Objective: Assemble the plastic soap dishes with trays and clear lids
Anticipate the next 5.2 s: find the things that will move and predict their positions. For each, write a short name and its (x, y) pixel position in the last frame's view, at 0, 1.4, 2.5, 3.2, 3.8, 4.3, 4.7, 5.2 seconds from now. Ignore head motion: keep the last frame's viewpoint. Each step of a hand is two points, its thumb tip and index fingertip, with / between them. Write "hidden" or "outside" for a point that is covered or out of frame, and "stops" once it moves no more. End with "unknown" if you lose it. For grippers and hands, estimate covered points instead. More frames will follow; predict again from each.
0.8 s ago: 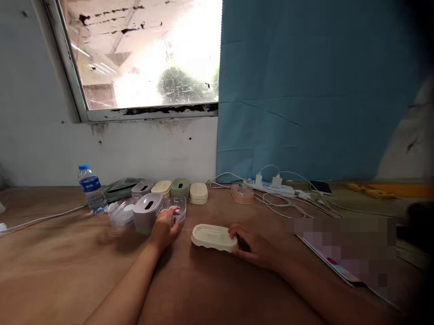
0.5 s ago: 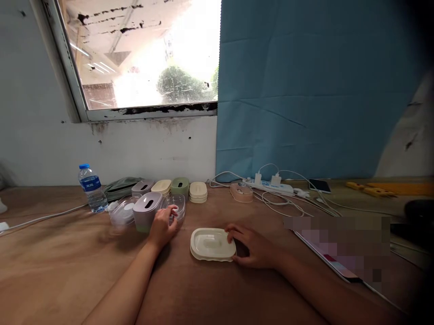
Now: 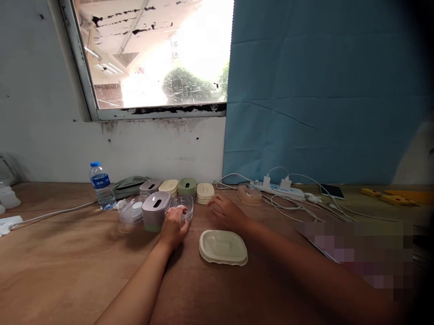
cream soap dish base: (223, 247) (223, 247) (226, 259) stops
green slotted tray: (187, 185) (227, 232) (224, 243) stops
clear plastic lid: (181, 208) (182, 208) (182, 208) (183, 207) (183, 208) (205, 215) (220, 229) (223, 236)
left hand: (185, 220)/(188, 210) (208, 231)/(200, 204) (214, 257)/(210, 232) (182, 219)/(190, 212) (186, 211)/(181, 202) (187, 209)/(180, 203) (204, 219)/(199, 218) (205, 224)/(205, 226)
right hand: (213, 208)/(208, 206) (251, 255)/(234, 242) (246, 274)/(227, 234) (244, 270)/(226, 235) (243, 270)/(226, 234) (238, 256)/(238, 212) (236, 255)/(229, 224) (241, 266)/(226, 229)

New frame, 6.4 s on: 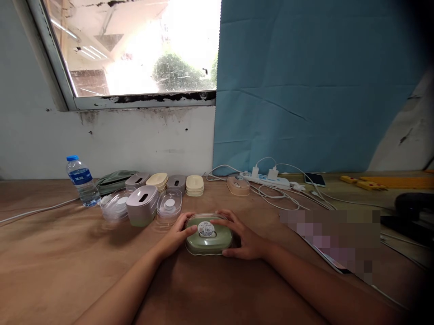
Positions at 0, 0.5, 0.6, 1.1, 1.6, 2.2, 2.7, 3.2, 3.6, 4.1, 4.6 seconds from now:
green slotted tray: (209, 237) (208, 238) (208, 238) (209, 229) (223, 216) (236, 177) (238, 178) stops
clear plastic lid: (208, 231) (208, 230) (208, 230) (208, 223) (225, 213) (237, 174) stops
cream soap dish base: (195, 182) (195, 182) (195, 182) (195, 182) (195, 182) (195, 182) (195, 182) (195, 182) (193, 182) (201, 187) (209, 238)
left hand: (196, 226)/(198, 215) (199, 237)/(201, 219) (199, 238)/(200, 219) (196, 245)/(199, 218) (199, 238)/(207, 224) (189, 224)/(191, 215) (187, 223)/(189, 215) (185, 220)/(186, 213) (180, 218)/(182, 211) (177, 215)/(179, 209) (198, 242)/(199, 223)
right hand: (225, 257)/(212, 223) (227, 255)/(212, 222) (227, 256)/(211, 220) (227, 230)/(218, 209) (223, 231)/(224, 207) (232, 180)/(240, 171) (230, 187)/(248, 172) (215, 192)/(213, 186) (194, 189)/(193, 187) (210, 199)/(208, 196) (227, 227)/(216, 223)

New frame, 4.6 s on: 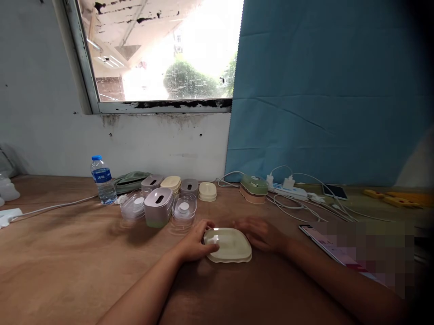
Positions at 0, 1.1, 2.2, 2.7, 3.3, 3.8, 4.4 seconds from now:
cream soap dish base: (228, 245) (228, 243) (231, 258) (232, 261) stops
gray slotted tray: (189, 186) (198, 173) (230, 241) (233, 243) stops
clear plastic lid: (184, 207) (184, 207) (184, 207) (184, 207) (184, 207) (185, 205) (195, 202)
left hand: (216, 248)/(216, 228) (219, 251)/(215, 221) (217, 250)/(212, 227) (219, 257)/(216, 230) (220, 266)/(218, 233) (187, 215)/(193, 209) (184, 201)/(177, 202)
right hand: (245, 235)/(233, 230) (198, 174)/(196, 176) (249, 261)/(233, 228) (251, 269)/(231, 233) (251, 272)/(230, 233) (251, 270)/(230, 233) (243, 257)/(232, 225)

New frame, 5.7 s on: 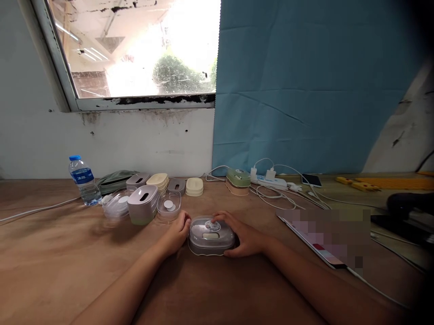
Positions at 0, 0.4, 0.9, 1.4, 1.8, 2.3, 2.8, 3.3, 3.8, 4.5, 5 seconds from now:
gray slotted tray: (212, 237) (211, 237) (214, 231) (218, 191) (220, 186) stops
clear plastic lid: (212, 228) (211, 229) (215, 224) (218, 187) (220, 182) stops
cream soap dish base: (195, 184) (195, 184) (195, 184) (195, 184) (192, 184) (192, 181) (211, 244) (211, 249) (211, 249) (211, 249) (218, 262)
gray slotted tray: (176, 185) (176, 185) (176, 185) (176, 185) (176, 185) (176, 185) (176, 185) (176, 185) (178, 176) (218, 235) (217, 242)
left hand: (191, 219)/(192, 223) (192, 220)/(193, 223) (186, 216)/(188, 219) (184, 214)/(184, 219) (184, 217)/(184, 218) (180, 215)/(179, 214) (176, 212)/(175, 210) (176, 213)/(175, 212) (176, 214)/(176, 212) (187, 217)/(187, 216) (199, 273)/(207, 230)
right hand: (228, 257)/(213, 223) (228, 258)/(215, 225) (232, 249)/(219, 220) (214, 199)/(219, 188) (200, 191)/(200, 185) (193, 186)/(193, 182) (240, 255)/(231, 247) (181, 190)/(179, 186) (179, 181)/(179, 178) (235, 260)/(224, 236) (239, 269)/(218, 230)

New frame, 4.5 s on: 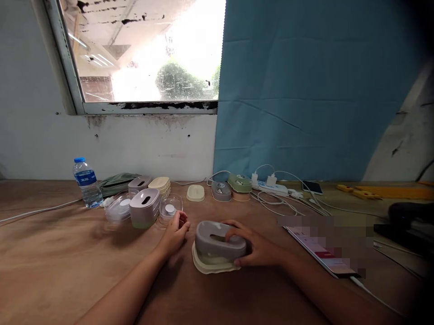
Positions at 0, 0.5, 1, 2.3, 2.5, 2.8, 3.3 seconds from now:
cream soap dish base: (214, 262) (220, 268) stops
gray slotted tray: (220, 240) (220, 248) stops
clear plastic lid: (170, 209) (170, 209) (170, 209) (171, 208) (172, 209) (173, 199) (198, 211)
left hand: (190, 222)/(189, 220) (201, 279)/(209, 235) (198, 269)/(204, 235) (174, 217)/(181, 208) (172, 217)/(177, 209) (171, 204)/(165, 201) (180, 207)/(174, 204)
right hand: (237, 266)/(226, 242) (241, 276)/(220, 236) (239, 279)/(218, 236) (234, 279)/(216, 230) (234, 278)/(217, 229) (234, 280)/(217, 228) (229, 249)/(227, 216)

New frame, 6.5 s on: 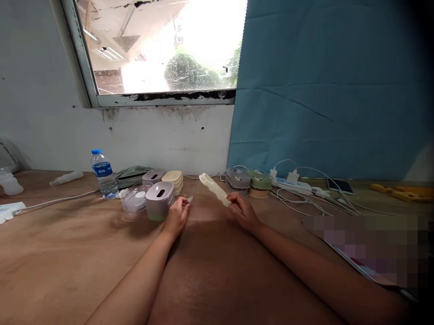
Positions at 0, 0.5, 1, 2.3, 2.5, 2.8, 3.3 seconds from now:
cream soap dish base: (215, 190) (236, 248) (236, 247) (236, 245) (238, 246) (241, 257) (239, 261)
clear plastic lid: (188, 202) (201, 211) stops
mauve slotted tray: (160, 192) (160, 192) (160, 192) (161, 191) (185, 186) (236, 236) (235, 242)
left hand: (188, 206)/(189, 205) (186, 201)/(187, 206) (197, 215)/(184, 202) (170, 198)/(168, 189) (189, 204)/(190, 192) (223, 250)/(230, 235) (226, 259)/(230, 239)
right hand: (229, 205)/(227, 201) (262, 263)/(257, 253) (261, 262)/(256, 252) (260, 261)/(253, 249) (257, 250)/(252, 225) (258, 265)/(243, 222) (257, 271)/(238, 221)

